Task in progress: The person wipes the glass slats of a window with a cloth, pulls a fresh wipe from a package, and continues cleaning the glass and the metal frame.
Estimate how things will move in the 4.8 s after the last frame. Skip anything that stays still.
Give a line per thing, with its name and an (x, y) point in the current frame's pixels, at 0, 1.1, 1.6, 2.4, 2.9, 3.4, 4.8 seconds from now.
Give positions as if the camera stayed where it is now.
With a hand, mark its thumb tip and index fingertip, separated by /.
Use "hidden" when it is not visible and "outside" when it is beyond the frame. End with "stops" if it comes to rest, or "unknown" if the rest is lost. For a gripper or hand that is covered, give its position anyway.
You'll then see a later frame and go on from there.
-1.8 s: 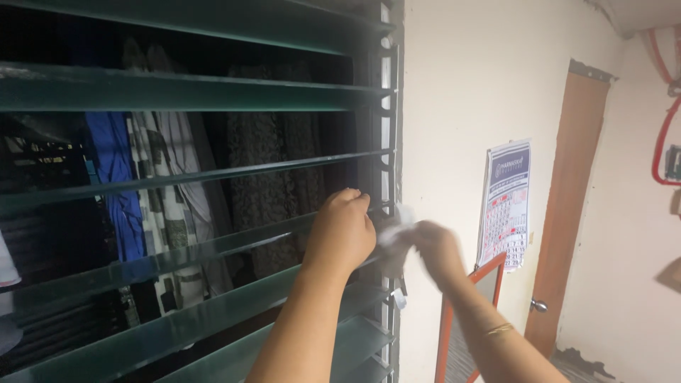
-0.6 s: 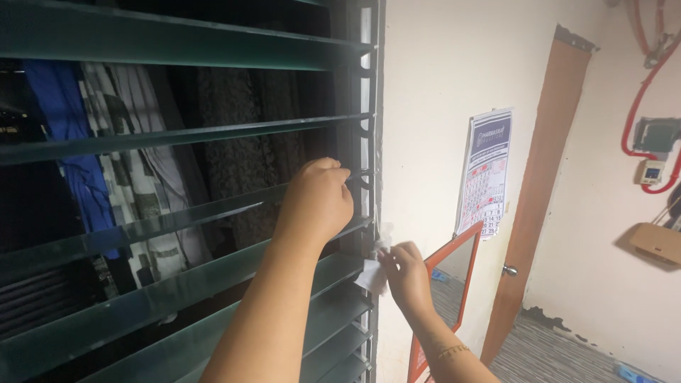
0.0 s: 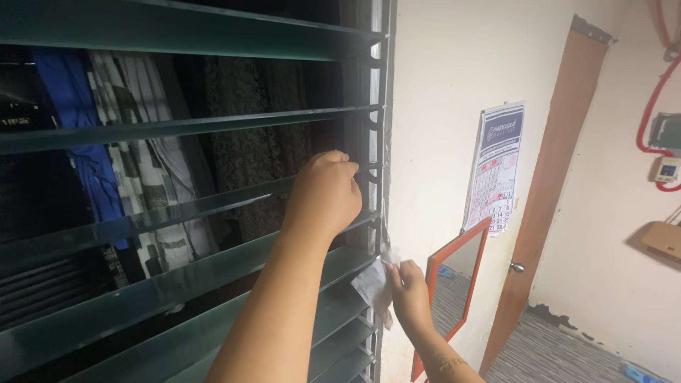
crumpled dirty wipe: (376, 283) (381, 283) (394, 281) (372, 333) (305, 378) outside outside
left hand: (348, 177)/(354, 168) (346, 180)/(353, 171) (347, 178)/(355, 170) (383, 278)/(374, 247) (329, 314)/(324, 287) (347, 358)/(350, 336) outside
right hand: (387, 268)/(395, 280) (382, 250)/(391, 262) (399, 258)/(397, 253) (394, 281)/(372, 268) (340, 373)/(346, 314) (368, 343)/(358, 338) outside

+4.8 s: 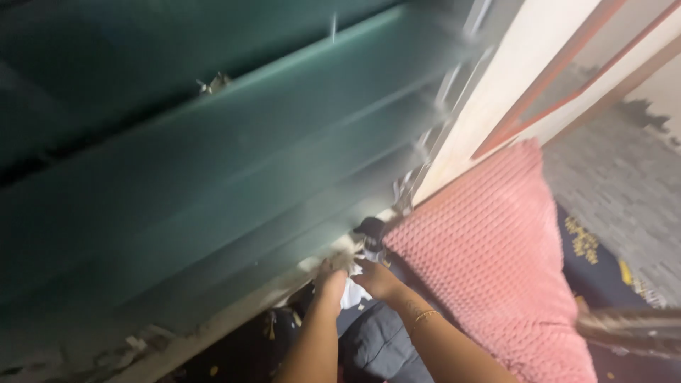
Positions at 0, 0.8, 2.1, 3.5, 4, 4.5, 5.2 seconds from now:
crumpled dirty wipe: (338, 263) (297, 380) hidden hidden hidden hidden hidden
left hand: (343, 269)/(327, 255) (302, 188)/(319, 188) outside unknown
right hand: (356, 280)/(356, 262) (286, 245)/(286, 237) unknown

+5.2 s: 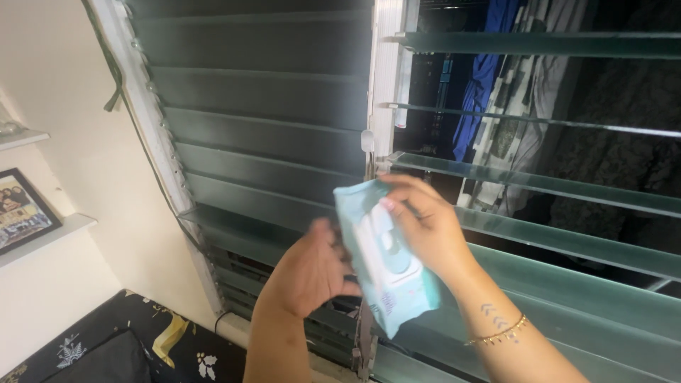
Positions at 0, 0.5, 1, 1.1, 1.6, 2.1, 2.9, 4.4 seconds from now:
teal wet wipes package: (385, 253) (381, 269) (352, 227) (352, 226) (359, 230) (359, 249) (369, 264) (354, 276)
clean white wipe: hidden hidden hidden hidden hidden (376, 249) (396, 224) (446, 268)
left hand: (330, 223)/(369, 224) (363, 238)/(373, 231) (344, 221)/(343, 211) (348, 224)/(345, 211) (357, 229)/(357, 219) (352, 230)/(357, 225) (347, 241)/(358, 234) (338, 253)/(345, 252)
right hand: (386, 204)/(385, 203) (361, 232)/(360, 218) (366, 249)/(368, 231) (366, 251)/(368, 231) (378, 246)/(379, 239) (382, 253)/(380, 252) (429, 223)/(411, 214) (439, 245)/(429, 248)

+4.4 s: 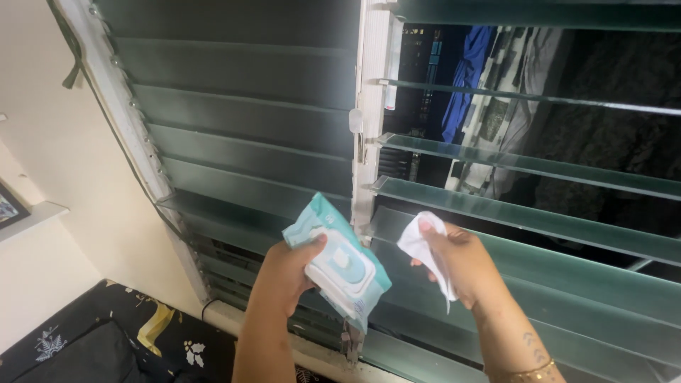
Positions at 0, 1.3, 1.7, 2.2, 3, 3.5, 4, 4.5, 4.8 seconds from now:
teal wet wipes package: (336, 261) (322, 243) (334, 231) (318, 277) (311, 291) (327, 270) (329, 259) (338, 243) (345, 228)
clean white wipe: (428, 250) (408, 255) (437, 273) (350, 280) (340, 274) (354, 284) (367, 293) (402, 235) (461, 226)
left hand: (319, 237)/(328, 236) (303, 230)/(307, 223) (314, 217)/(322, 209) (308, 253)/(314, 256) (299, 280)/(301, 276) (313, 268)/(311, 267) (313, 264)/(305, 254) (358, 211)/(347, 213) (453, 212)/(450, 207)
right hand: (421, 228)/(411, 231) (414, 240)/(398, 237) (443, 241)/(419, 239) (327, 300)/(352, 260) (315, 280)/(314, 292) (341, 265)/(334, 272) (362, 285)/(355, 294) (410, 231)/(406, 245) (481, 211)/(469, 219)

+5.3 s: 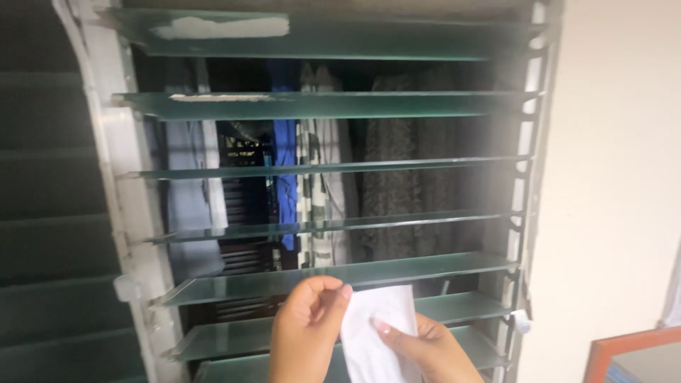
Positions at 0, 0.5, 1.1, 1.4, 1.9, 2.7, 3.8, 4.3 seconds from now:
clean white wipe: (379, 332) (439, 313) (569, 279) (485, 267) (483, 249) (589, 272) (466, 260) (478, 261)
left hand: (347, 293)/(341, 284) (333, 235)/(327, 227) (358, 235)/(366, 238) (431, 269)/(417, 253) (444, 282)/(416, 262) (445, 283)/(420, 258) (440, 286)/(418, 260) (439, 287)/(418, 261)
right hand: (383, 328)/(371, 319) (447, 309)/(436, 306) (566, 285)/(563, 267) (485, 276)/(482, 263) (485, 263)/(475, 248) (597, 261)/(583, 259) (462, 244)/(474, 256) (476, 250)/(490, 253)

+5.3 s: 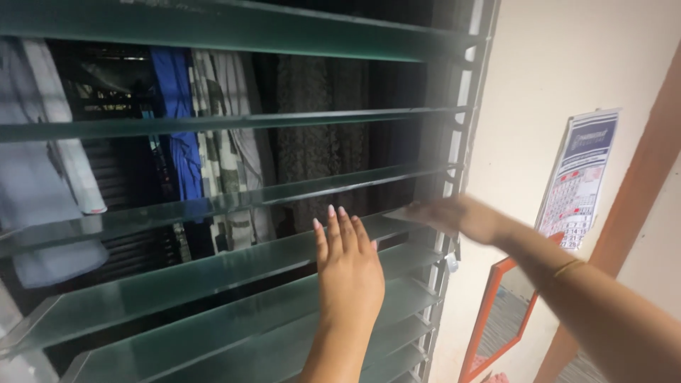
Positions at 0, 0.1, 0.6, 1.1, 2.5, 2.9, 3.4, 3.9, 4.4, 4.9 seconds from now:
clean white wipe: (406, 214) (401, 212) (407, 211) (402, 212) (399, 215) (401, 213) (404, 211) (379, 219) (411, 212) (420, 211)
left hand: (375, 244)/(352, 218) (374, 244)/(352, 218) (373, 243)/(349, 217) (374, 243)/(350, 217) (370, 241)/(350, 216) (362, 251)/(347, 214) (362, 259)/(347, 217) (358, 259)/(344, 218) (337, 275)/(322, 225) (337, 277)/(324, 228)
right hand: (429, 206)/(412, 207) (417, 211)/(412, 214) (408, 203)/(402, 212) (393, 203)/(391, 211) (390, 205)/(387, 215) (368, 198)/(380, 206) (402, 195)/(398, 210) (385, 203)/(373, 218) (361, 211)/(359, 220) (363, 200)/(378, 215)

